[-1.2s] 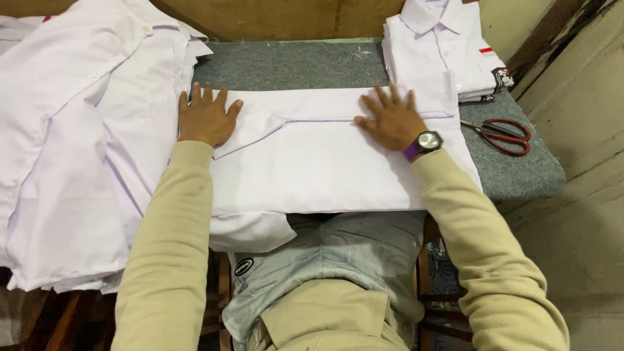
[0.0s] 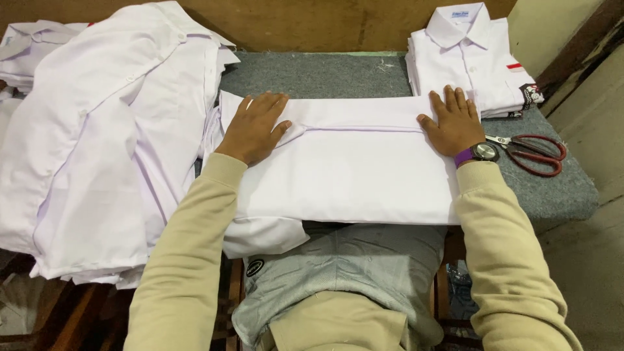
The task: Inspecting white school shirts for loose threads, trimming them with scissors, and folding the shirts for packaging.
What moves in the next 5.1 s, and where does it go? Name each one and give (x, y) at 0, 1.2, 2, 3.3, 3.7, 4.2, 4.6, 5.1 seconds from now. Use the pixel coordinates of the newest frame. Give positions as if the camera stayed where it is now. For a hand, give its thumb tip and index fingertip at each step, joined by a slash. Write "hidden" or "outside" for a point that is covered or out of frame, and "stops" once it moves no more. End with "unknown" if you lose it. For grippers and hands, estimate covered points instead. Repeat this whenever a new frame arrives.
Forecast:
white school shirt: (343, 159) (343, 159) (347, 160) (350, 143) (348, 139) stops
left hand: (291, 123)/(288, 103) (239, 103)/(225, 94) (211, 213)/(210, 229) (213, 154)/(216, 132) (233, 145)/(227, 126) (224, 120)/(218, 104) (229, 112)/(227, 103) (214, 165)/(202, 154)
right hand: (420, 114)/(432, 96) (421, 116)/(433, 97) (485, 210)/(502, 191) (505, 157)/(505, 153) (483, 149)/(485, 147) (483, 144)/(487, 143) (479, 146)/(487, 144) (375, 177)/(368, 157)

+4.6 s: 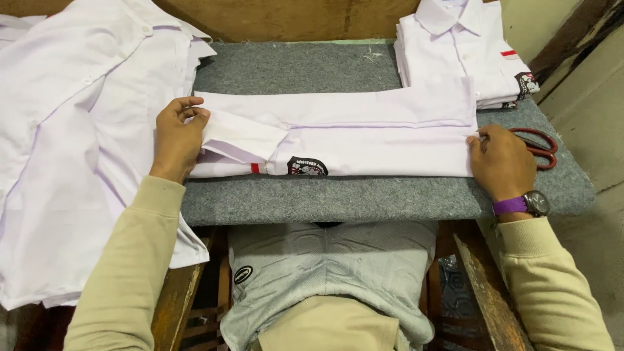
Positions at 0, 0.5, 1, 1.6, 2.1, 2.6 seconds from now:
left hand: (205, 112)/(203, 102) (190, 172)/(178, 160) (176, 173)/(179, 175) (180, 190)/(178, 186) (182, 178)/(175, 175) (249, 181)/(252, 148)
right hand: (473, 140)/(481, 137) (365, 179)/(356, 158) (305, 203)/(297, 177) (308, 204)/(299, 180) (307, 204)/(295, 179) (385, 173)/(380, 145)

